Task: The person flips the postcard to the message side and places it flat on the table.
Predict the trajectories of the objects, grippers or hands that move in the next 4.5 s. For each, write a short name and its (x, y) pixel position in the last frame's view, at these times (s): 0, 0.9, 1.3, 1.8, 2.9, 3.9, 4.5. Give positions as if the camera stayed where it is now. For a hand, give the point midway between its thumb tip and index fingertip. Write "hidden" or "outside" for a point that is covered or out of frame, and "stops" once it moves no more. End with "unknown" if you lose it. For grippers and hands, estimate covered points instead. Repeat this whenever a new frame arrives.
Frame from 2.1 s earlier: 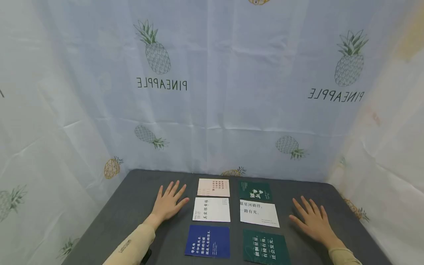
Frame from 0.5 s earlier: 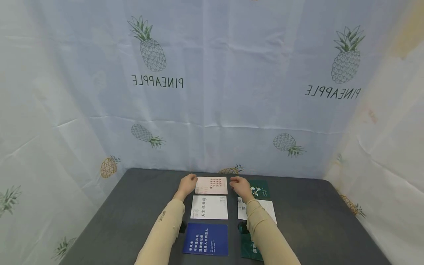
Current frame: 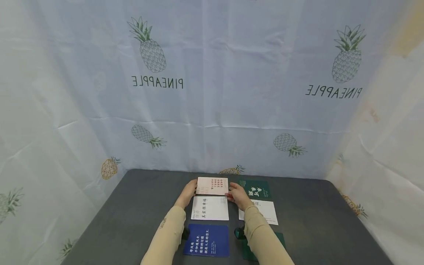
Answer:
left hand: (196, 182) (194, 179) (193, 177) (195, 173) (196, 183) (196, 191) (216, 178)
right hand: (231, 189) (234, 189) (233, 187) (231, 180) (227, 185) (228, 195) (250, 184)

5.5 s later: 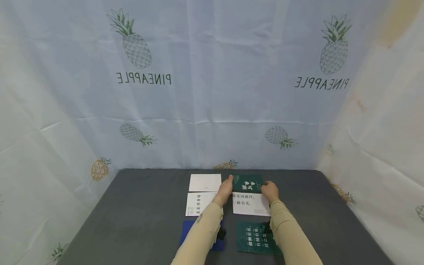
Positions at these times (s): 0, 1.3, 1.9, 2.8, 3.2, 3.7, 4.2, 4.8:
left hand: (231, 179) (231, 178) (232, 186) (231, 183) (216, 182) (194, 199) (188, 209) (185, 209)
right hand: (267, 186) (262, 180) (264, 188) (261, 182) (244, 176) (224, 194) (220, 205) (224, 205)

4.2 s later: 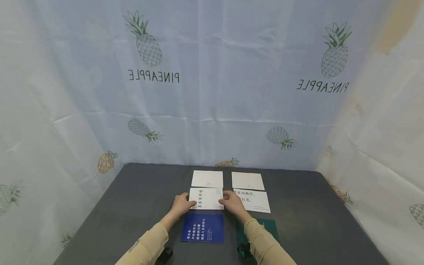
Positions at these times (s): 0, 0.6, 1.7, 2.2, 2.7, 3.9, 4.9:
left hand: (190, 202) (188, 202) (189, 189) (190, 199) (191, 203) (211, 190) (236, 204)
right hand: (221, 200) (226, 200) (226, 192) (223, 200) (222, 203) (241, 186) (268, 203)

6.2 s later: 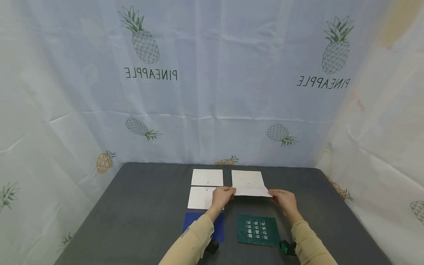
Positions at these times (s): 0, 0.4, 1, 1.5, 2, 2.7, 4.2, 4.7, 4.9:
blue postcard with white text: (195, 222) (195, 222) (195, 222) (195, 222) (195, 222) (195, 222) (205, 221) (209, 206) (210, 206)
left hand: (235, 192) (235, 202) (236, 205) (234, 206) (234, 202) (206, 197) (184, 221) (187, 205) (188, 205)
right hand: (271, 194) (271, 200) (270, 203) (270, 203) (271, 200) (237, 205) (226, 219) (229, 205) (229, 206)

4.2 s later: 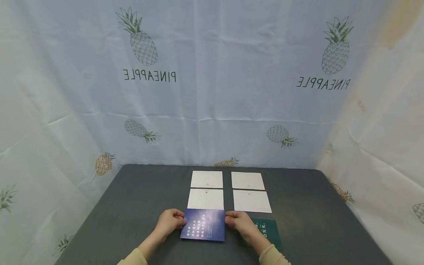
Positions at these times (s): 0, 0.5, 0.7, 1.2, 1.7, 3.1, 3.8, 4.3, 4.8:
blue postcard with white text: (204, 225) (208, 209) (209, 209) (207, 216) (205, 225) stops
teal green postcard with three lines of text: (264, 231) (264, 231) (264, 231) (264, 231) (264, 231) (264, 231) (264, 231) (256, 233) (256, 232)
left hand: (183, 224) (187, 208) (187, 208) (188, 219) (187, 226) (192, 221) (233, 225) (240, 237) (242, 235)
right hand: (226, 221) (228, 207) (229, 208) (226, 218) (223, 229) (223, 225) (264, 223) (278, 230) (277, 231)

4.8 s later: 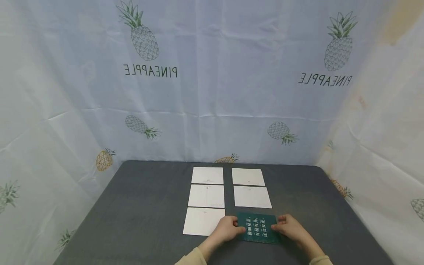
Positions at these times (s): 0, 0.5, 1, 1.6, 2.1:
teal green postcard with three lines of text: (258, 227) (256, 229) (260, 216) (258, 219) (257, 222)
left hand: (242, 231) (244, 228) (238, 210) (242, 223) (240, 228)
right hand: (277, 227) (276, 228) (281, 212) (278, 222) (277, 226)

